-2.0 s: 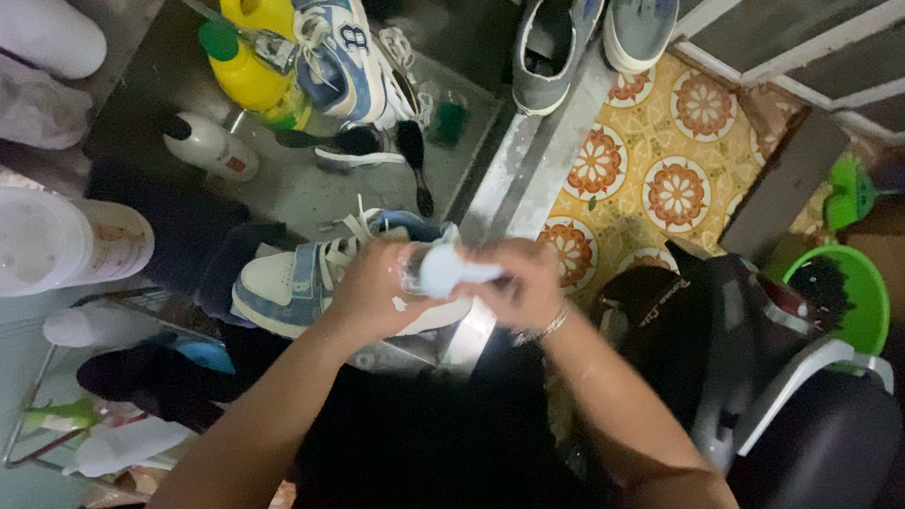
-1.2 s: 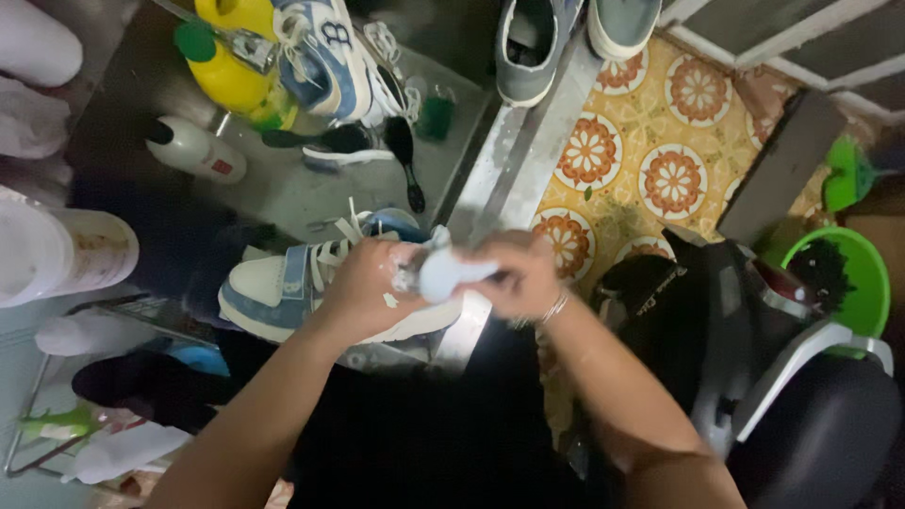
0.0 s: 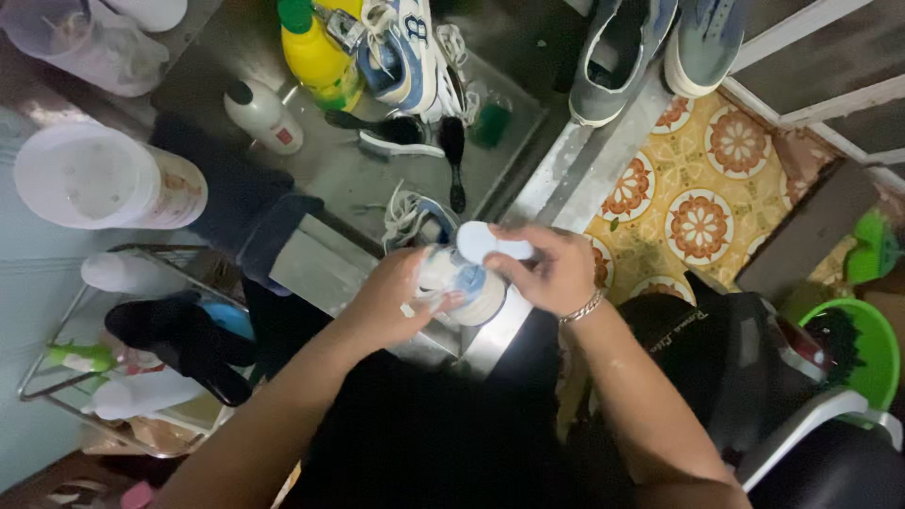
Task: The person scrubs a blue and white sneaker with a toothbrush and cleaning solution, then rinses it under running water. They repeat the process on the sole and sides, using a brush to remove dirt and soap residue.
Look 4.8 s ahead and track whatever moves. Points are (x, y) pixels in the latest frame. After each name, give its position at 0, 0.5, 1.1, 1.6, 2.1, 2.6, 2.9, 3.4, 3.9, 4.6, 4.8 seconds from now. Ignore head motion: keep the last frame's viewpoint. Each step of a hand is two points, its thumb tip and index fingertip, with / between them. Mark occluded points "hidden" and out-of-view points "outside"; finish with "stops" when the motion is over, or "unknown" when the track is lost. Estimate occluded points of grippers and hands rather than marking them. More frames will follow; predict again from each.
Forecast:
blue and white sneaker: (441, 260) (439, 259) (432, 261) (433, 264) (438, 262) (441, 257) (441, 255) (435, 251) (435, 249) (431, 255) (423, 248)
white scrub brush: (491, 245) (486, 251) (497, 227) (468, 234) (481, 232) (457, 274) (474, 259) (456, 288) (454, 297) (496, 244) (481, 263)
left hand: (464, 300)/(449, 269) (458, 309)/(449, 276) (449, 334)/(432, 279) (456, 314)/(438, 269) (454, 319)/(447, 277) (457, 324)/(455, 279) (465, 322)/(452, 282) (467, 322)/(451, 270) (462, 316)/(457, 261) (474, 303)/(456, 278) (473, 308)/(456, 281)
right hand: (472, 263)/(485, 239) (476, 275)/(483, 246) (488, 250)/(501, 231) (456, 257)/(463, 229) (471, 258)/(474, 231) (463, 285)/(462, 254) (470, 287)/(476, 254) (468, 300)/(471, 267) (474, 305)/(475, 274) (483, 266)/(499, 244) (473, 283)/(485, 254)

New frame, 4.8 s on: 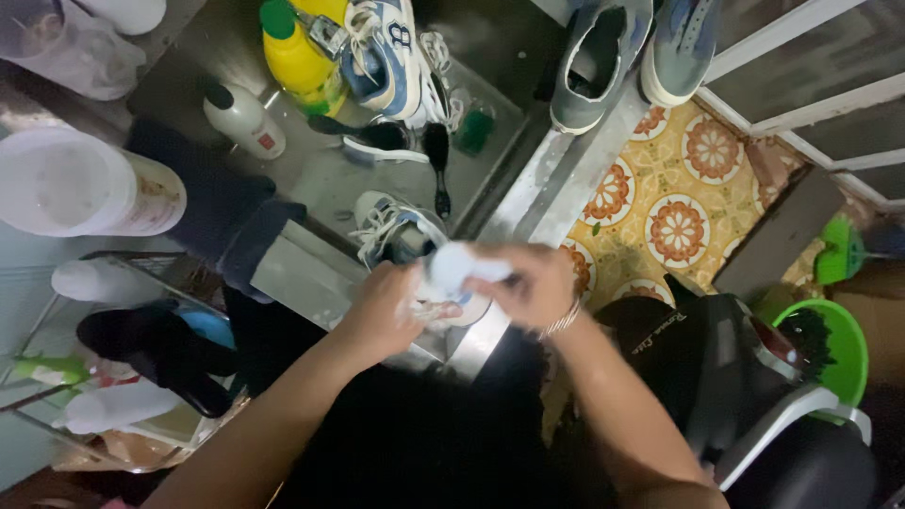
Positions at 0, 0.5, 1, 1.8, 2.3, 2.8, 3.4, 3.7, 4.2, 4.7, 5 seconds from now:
blue and white sneaker: (410, 252) (407, 240) (422, 187) (420, 206) (404, 161) (391, 157) (403, 171) (347, 151) (377, 150) (372, 148) (395, 186)
white scrub brush: (467, 267) (458, 285) (488, 221) (491, 222) (483, 169) (251, 96) (45, 178) (59, 169) stops
left hand: (459, 312)/(442, 285) (459, 306)/(462, 282) (426, 318)/(428, 299) (407, 199)/(428, 192) (347, 151)/(401, 154) (361, 145)/(395, 136) (344, 135)/(396, 135) (328, 138)/(384, 127) (343, 140)/(403, 141) (342, 146)/(401, 138) (335, 145)/(385, 139)
right hand: (459, 287)/(471, 258) (466, 298)/(474, 273) (449, 285)/(460, 225) (464, 275)/(469, 220) (455, 228)/(448, 188) (294, 155)/(235, 79) outside (350, 148)/(330, 131) (381, 88)/(377, 79) (348, 67)/(328, 19) (25, 157)/outside

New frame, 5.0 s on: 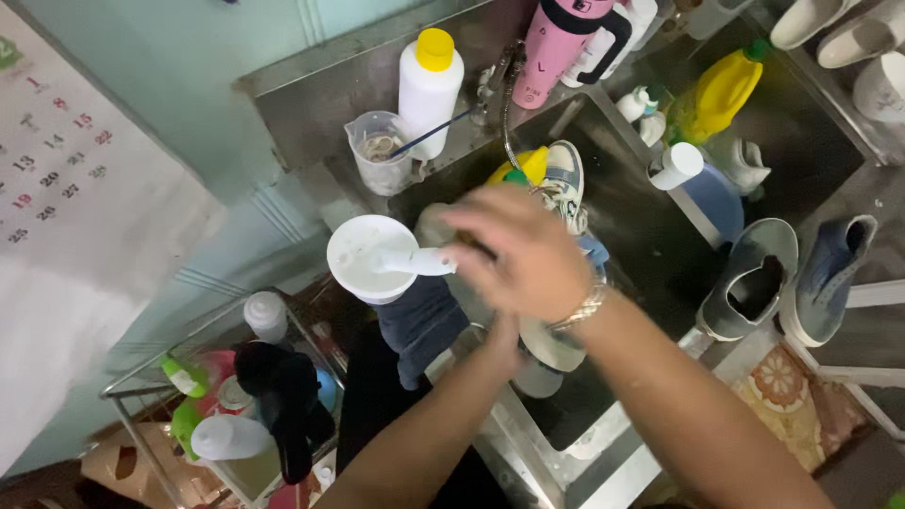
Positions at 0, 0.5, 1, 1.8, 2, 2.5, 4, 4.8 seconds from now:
blue and white sneaker: (544, 328) (561, 263) (554, 294) (577, 315) (576, 312) (578, 318) (596, 354) (601, 359)
white scrub brush: (413, 260) (374, 255) (660, 327) hidden hidden hidden (621, 410) (619, 417)
left hand: (514, 281)/(545, 288) (515, 286)/(552, 291) (522, 280)/(560, 286) (556, 314)/(570, 320) (558, 320)/(567, 319) (558, 326)/(566, 336) (588, 369)/(588, 354) (591, 381)/(585, 361)
right hand: (448, 260)/(446, 218) (412, 267)/(399, 249) (708, 367)/(691, 325) (612, 387)/(615, 383) (610, 397)/(607, 386) (609, 390)/(606, 383) (633, 441)/(619, 419) (628, 452)/(621, 433)

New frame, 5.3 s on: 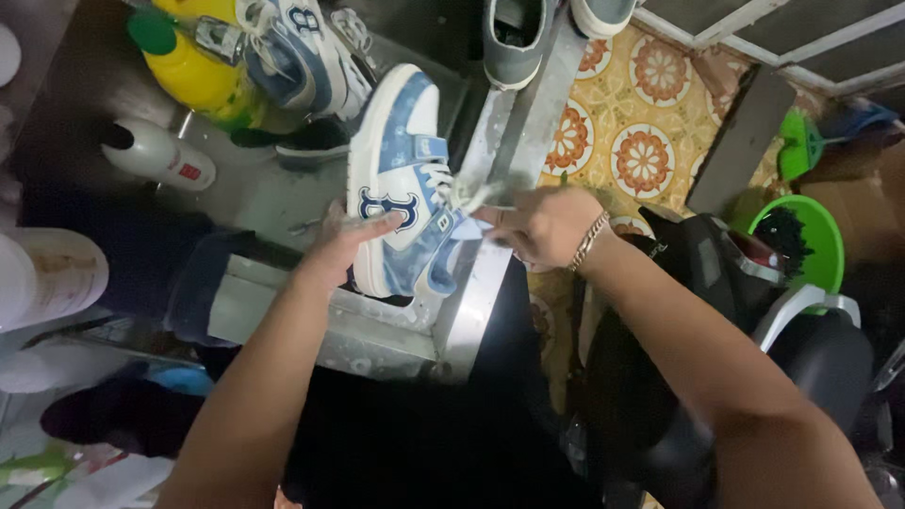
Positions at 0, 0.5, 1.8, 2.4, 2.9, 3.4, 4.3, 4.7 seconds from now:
blue and white sneaker: (403, 187) (396, 184) (405, 188) (380, 167) (388, 177) (387, 181) (383, 209) (359, 327)
white scrub brush: (470, 229) (451, 283) hidden hidden hidden hidden (387, 264) (350, 336)
left hand: (397, 219)/(393, 200) (400, 234)/(380, 195) (394, 208)/(408, 201) (360, 195)/(383, 192) (381, 204)/(382, 185) (374, 199)/(386, 191) (340, 199)/(377, 200) (349, 269)/(364, 267)
right hand: (482, 252)/(471, 239) (460, 273)/(454, 279) (440, 245)/(443, 241) (414, 241)/(414, 244) (424, 237)/(434, 235) (420, 232)/(414, 223) (422, 283)/(406, 248) (401, 333)/(385, 324)

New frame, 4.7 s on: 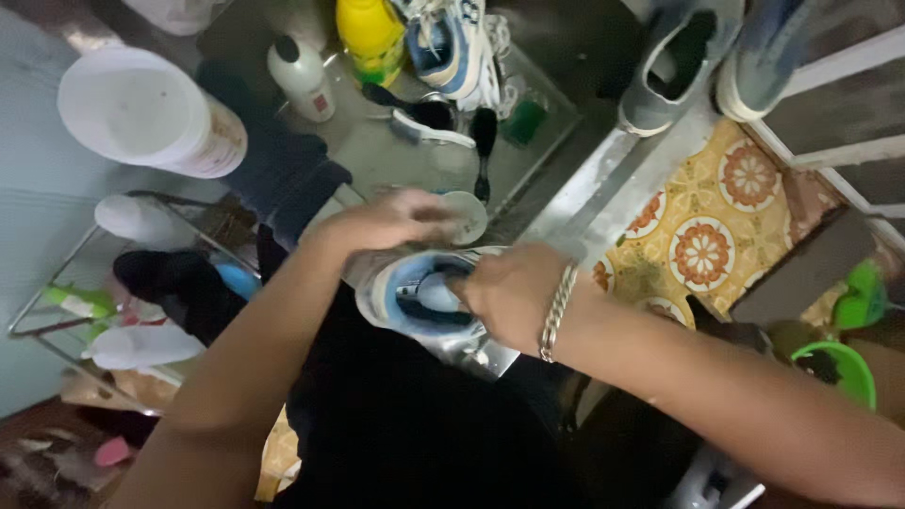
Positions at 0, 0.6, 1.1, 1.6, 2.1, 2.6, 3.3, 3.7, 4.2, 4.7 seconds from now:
blue and white sneaker: (438, 290) (436, 295) (452, 303) (463, 307) (466, 302) (457, 301) (464, 306) (463, 310) stops
white scrub brush: (443, 293) (438, 288) (436, 299) (442, 315) (469, 306) (447, 296) (444, 315) (439, 319) (469, 323) (435, 323)
left hand: (456, 235)/(459, 239) (426, 337)/(431, 249) (441, 341)/(451, 259) (436, 346)/(451, 260) (442, 344)/(453, 264) (445, 340)/(451, 259) (440, 345)/(452, 268) (436, 343)/(450, 269) stops
right hand: (491, 308)/(474, 295) (490, 314)/(434, 281) (486, 323)/(432, 287) (502, 342)/(444, 305) (513, 334)/(456, 306) (503, 322)/(462, 295) (503, 346)/(442, 309) (501, 344)/(440, 301) (511, 345)/(450, 311) (493, 354)/(436, 322)

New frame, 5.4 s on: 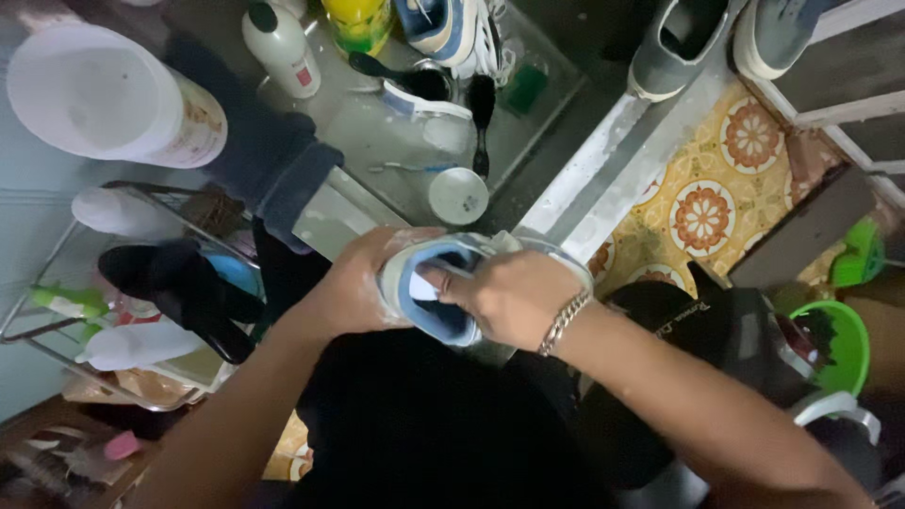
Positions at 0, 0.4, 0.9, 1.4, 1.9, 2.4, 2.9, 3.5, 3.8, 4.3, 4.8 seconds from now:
blue and white sneaker: (460, 283) (454, 251) (446, 238) (486, 227) (465, 237) (411, 225) (465, 129) (483, 84) (481, 84) (476, 86) (429, 118)
white scrub brush: (431, 280) (621, 171) (564, 153) (562, 214) (532, 238) (468, 108) hidden hidden hidden hidden hidden
left hand: (439, 328)/(445, 237) (411, 308)/(390, 236) (411, 315)/(381, 254) (475, 324)/(435, 257) (467, 352)/(469, 323) (375, 342)/(386, 317) (437, 158)/(417, 153) outside outside outside (428, 32)/(402, 39)
right hand: (472, 306)/(428, 277) (625, 218)/(636, 168) (558, 187)/(573, 151) (528, 243)/(529, 236) (508, 270)/(509, 242) (523, 222)/(559, 178) (477, 114)/(442, 118) (483, 62)/(536, 54) (477, 60)/(539, 51) (470, 58)/(534, 53) (423, 82)/(480, 81)

